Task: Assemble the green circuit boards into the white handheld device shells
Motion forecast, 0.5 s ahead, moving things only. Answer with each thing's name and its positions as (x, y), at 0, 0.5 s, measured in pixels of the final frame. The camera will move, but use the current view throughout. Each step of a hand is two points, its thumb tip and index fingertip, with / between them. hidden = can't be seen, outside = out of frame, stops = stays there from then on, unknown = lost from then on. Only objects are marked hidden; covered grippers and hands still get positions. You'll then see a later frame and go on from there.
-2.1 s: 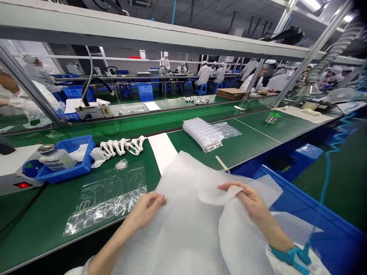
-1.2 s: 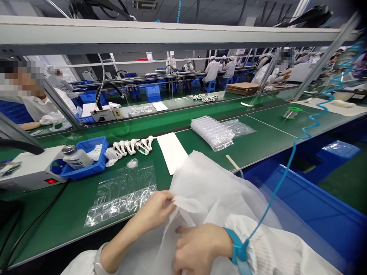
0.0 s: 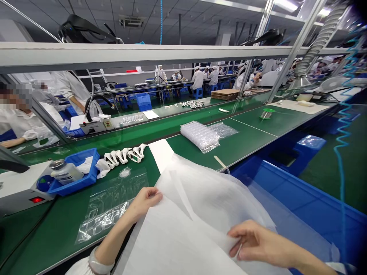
right hand: (238, 256)/(230, 249) (224, 180)/(226, 185)

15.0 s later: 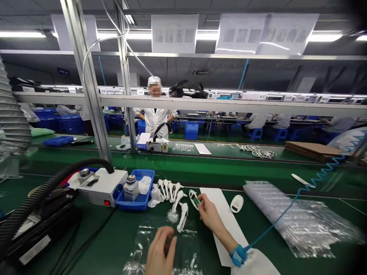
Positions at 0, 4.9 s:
white device front cover: (237, 203) outside
right hand: (199, 205)/(198, 201) (140, 274)/outside

